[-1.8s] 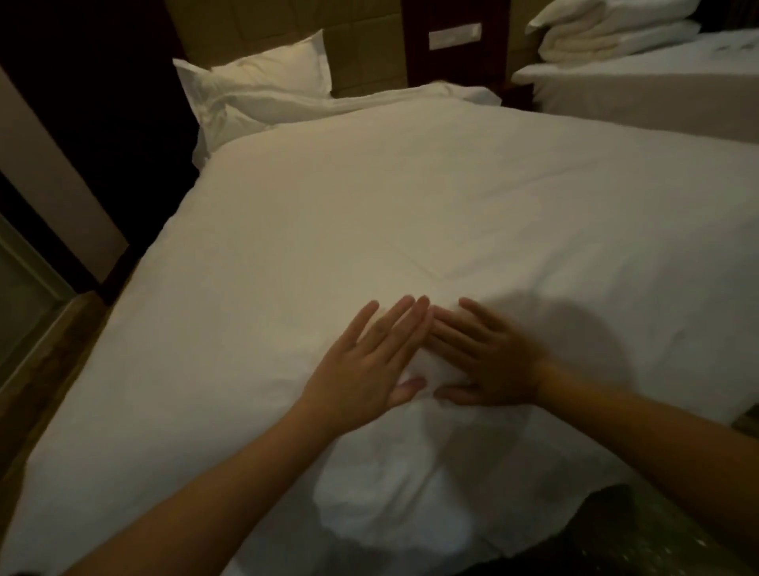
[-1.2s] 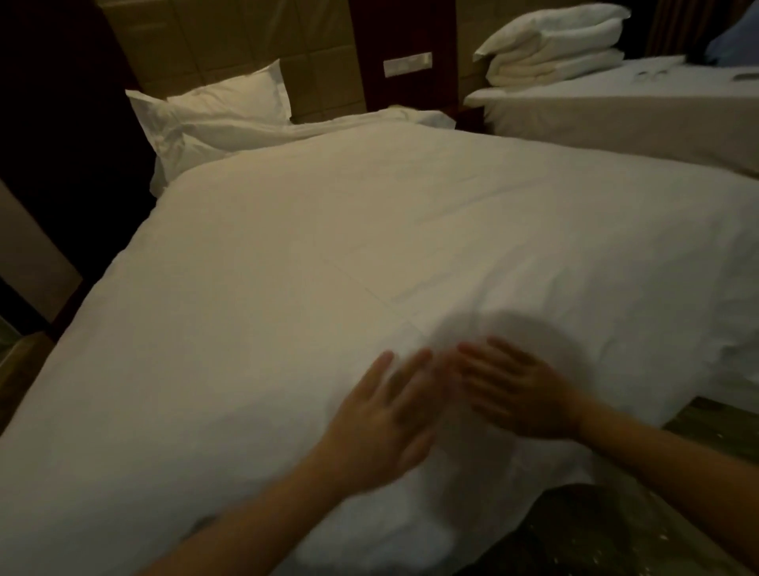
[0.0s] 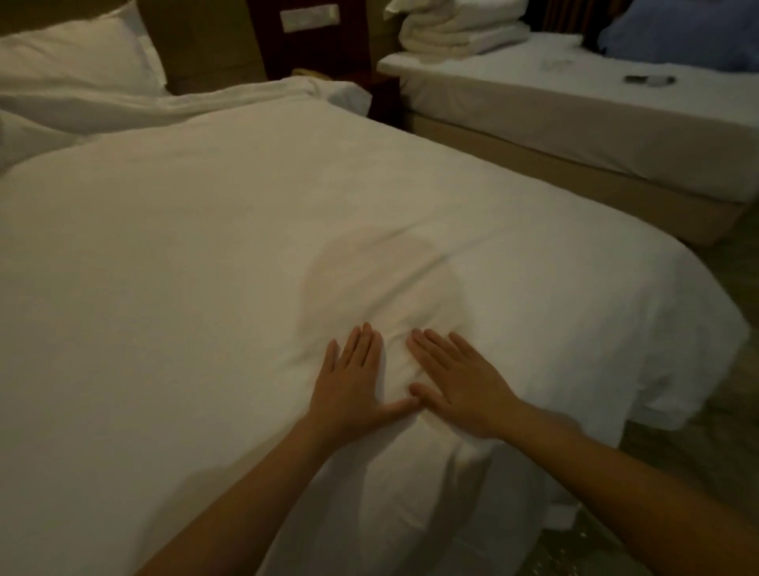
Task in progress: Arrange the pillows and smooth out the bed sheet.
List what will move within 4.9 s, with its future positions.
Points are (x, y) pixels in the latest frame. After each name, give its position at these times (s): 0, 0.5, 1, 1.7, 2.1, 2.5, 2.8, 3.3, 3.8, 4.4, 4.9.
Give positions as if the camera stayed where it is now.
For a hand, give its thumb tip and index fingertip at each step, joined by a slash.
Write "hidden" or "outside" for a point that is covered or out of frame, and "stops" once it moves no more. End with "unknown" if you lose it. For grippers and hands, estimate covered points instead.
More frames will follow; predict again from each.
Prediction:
white bed sheet: (273, 285) (325, 259) (361, 235) (381, 199) (412, 177) (440, 188) (473, 204) (451, 278) (389, 340) (378, 365) (446, 309)
left hand: (424, 401)/(376, 323) (478, 335)/(415, 285) (502, 259)/(441, 232) (519, 253)/(464, 221) (585, 217)/(542, 189) (581, 253)/(508, 226) (671, 268)/(596, 236) (559, 412)/(537, 354) (493, 483)/(500, 440) (485, 492)/(504, 456) (586, 399)/(601, 366)
right hand: (410, 376)/(417, 353) (537, 282)/(530, 252) (543, 245)/(528, 218) (552, 238)/(542, 211) (605, 203)/(603, 190) (629, 226)/(602, 212) (653, 268)/(625, 244) (580, 383)/(563, 335) (527, 439)/(523, 399) (525, 428)/(509, 400) (601, 370)/(584, 348)

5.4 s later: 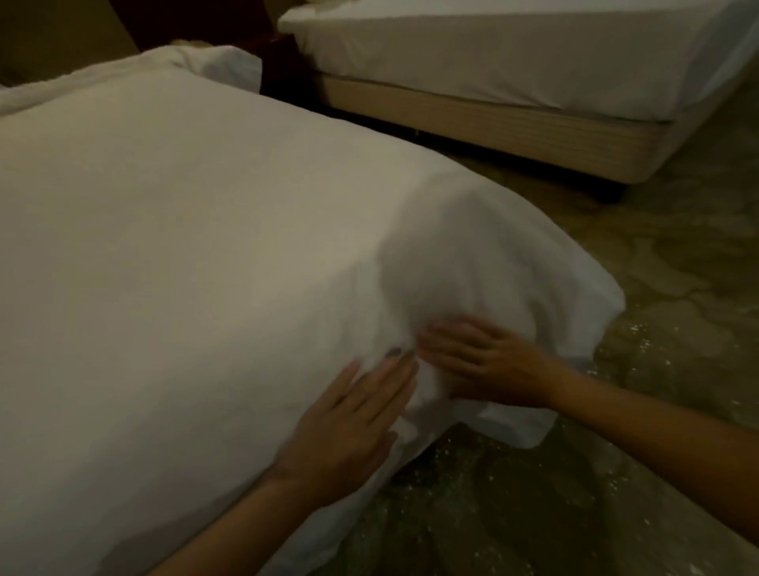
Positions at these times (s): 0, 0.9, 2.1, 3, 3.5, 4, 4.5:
white bed sheet: (190, 261) (195, 135) (252, 110) (110, 433) stops
left hand: (395, 425)/(409, 369) (441, 234)/(379, 150) (405, 250)/(376, 190) (383, 151)/(319, 145) (365, 39)/(282, 60) outside outside
right hand: (442, 376)/(419, 333) (399, 186)/(393, 159) (398, 234)/(399, 189) (400, 137)/(396, 142) (366, 65)/(353, 76) outside outside

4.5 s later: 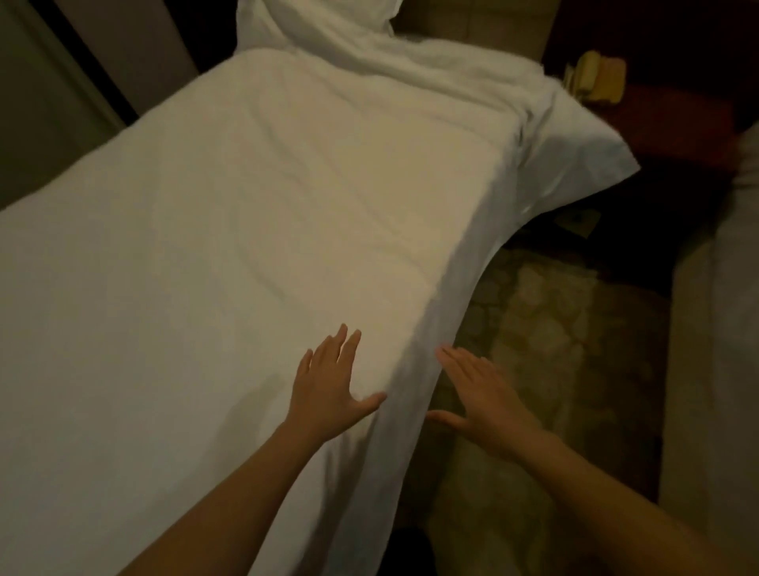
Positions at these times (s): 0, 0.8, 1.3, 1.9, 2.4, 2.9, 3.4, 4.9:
white bed sheet: (249, 285) (249, 285) (249, 285) (431, 56) (441, 60) (465, 61) (471, 65) (555, 45)
left hand: (399, 375)/(361, 310) (506, 76)/(482, 44) (509, 48)/(495, 32) (495, 68)/(492, 72) (512, 59)/(513, 52) (542, 82)/(541, 64) (569, 86)/(560, 75) (655, 122)/(639, 112)
right hand: (426, 394)/(442, 329) (520, 71)/(515, 71) (535, 25)/(522, 47) (526, 67)/(528, 75) (546, 57)/(552, 54) (570, 64)/(577, 64) (584, 99)/(587, 111) (676, 2)/(678, 12)

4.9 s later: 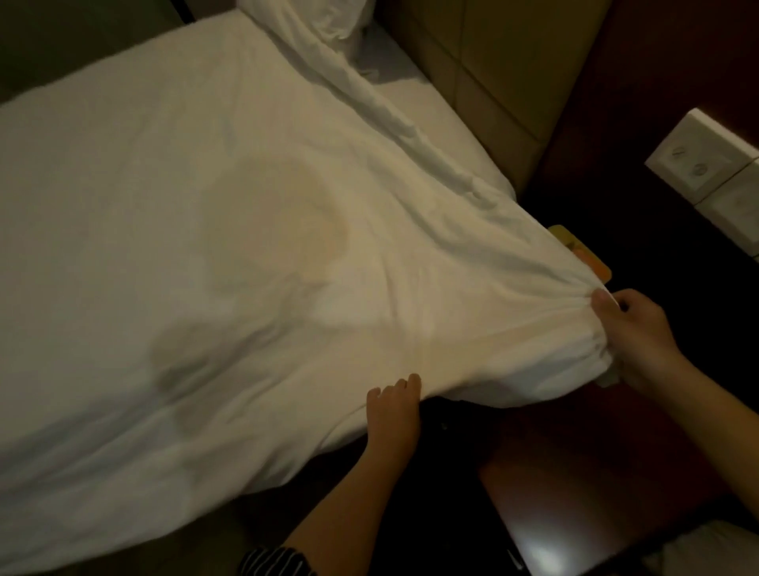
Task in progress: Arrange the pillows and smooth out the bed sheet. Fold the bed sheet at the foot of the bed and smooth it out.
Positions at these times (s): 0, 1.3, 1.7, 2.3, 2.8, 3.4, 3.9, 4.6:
white bed sheet: (249, 261) (51, 158) (124, 92) (188, 110) (134, 128) (254, 267) stops
left hand: (413, 442)/(413, 409) (260, 179)/(265, 173) (245, 86)/(259, 102) (276, 132)/(276, 141) (236, 181)/(233, 183) (29, 342)/(21, 331) outside outside
right hand: (598, 286)/(589, 305) (427, 46)/(413, 46) (390, 17)/(389, 23) (371, 84)/(382, 98) (289, 101)/(313, 87) (78, 301)/(74, 282) outside outside

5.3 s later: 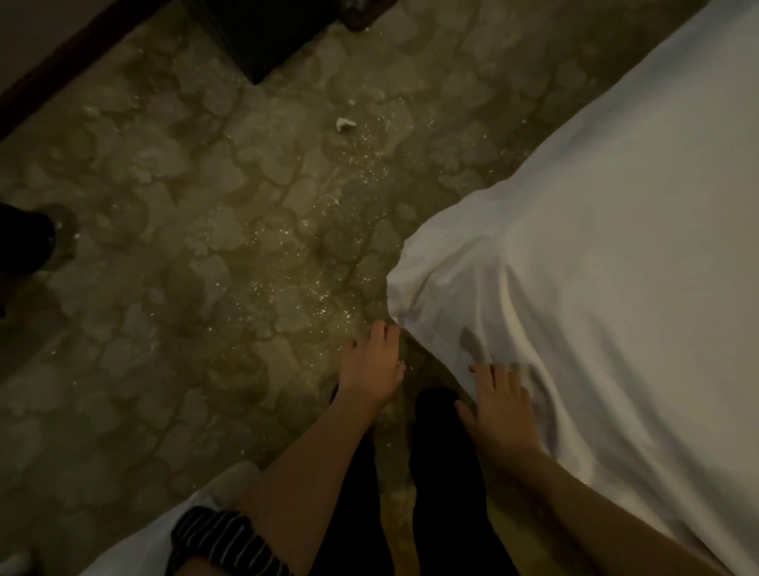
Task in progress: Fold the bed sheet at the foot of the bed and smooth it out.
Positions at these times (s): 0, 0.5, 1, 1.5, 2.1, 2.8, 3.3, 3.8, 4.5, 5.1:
white bed sheet: (634, 297) (565, 290) (575, 295) (719, 262) (673, 281) (690, 328) (623, 341) (703, 407) (735, 466) (638, 441)
left hand: (404, 354)/(394, 325) (409, 291)/(397, 274) (386, 276)/(380, 284) (425, 212)/(404, 230) (399, 237)/(381, 252) (381, 302)/(395, 295) (337, 343)/(341, 338) (336, 365)/(344, 370) (339, 414)/(353, 408) (255, 402)/(279, 391)
right hand: (453, 391)/(467, 359) (415, 353)/(430, 333) (411, 352)/(433, 335) (391, 302)/(466, 300) (458, 304)/(450, 312) (462, 323)/(452, 332) (385, 392)/(415, 389) (425, 456)/(423, 436) (437, 494)/(420, 530) (270, 492)/(298, 486)

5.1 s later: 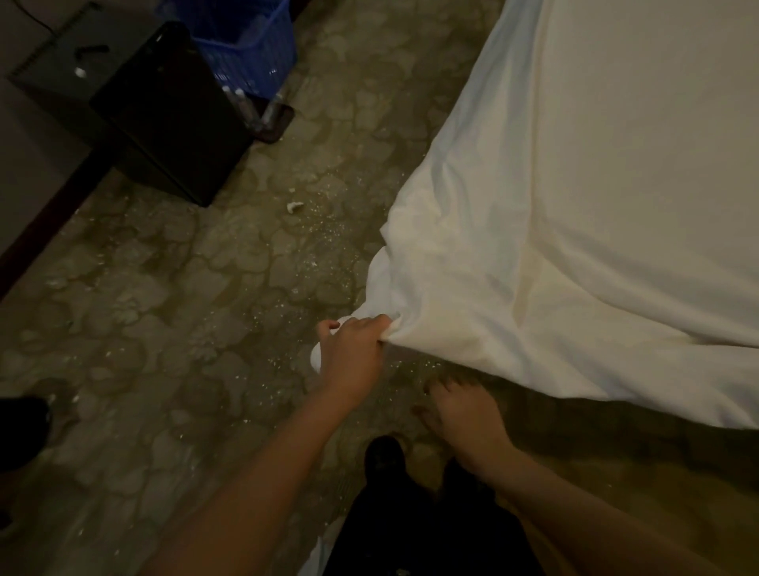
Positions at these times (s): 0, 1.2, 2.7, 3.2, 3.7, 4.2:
white bed sheet: (599, 214) (738, 163) outside outside outside outside
left hand: (380, 330)/(390, 318) (388, 353)/(399, 347) (371, 0)/outside outside (417, 24)/(416, 30) outside
right hand: (416, 396)/(430, 390) (430, 348)/(426, 359) outside/(623, 1) outside outside (692, 23)/(701, 16)

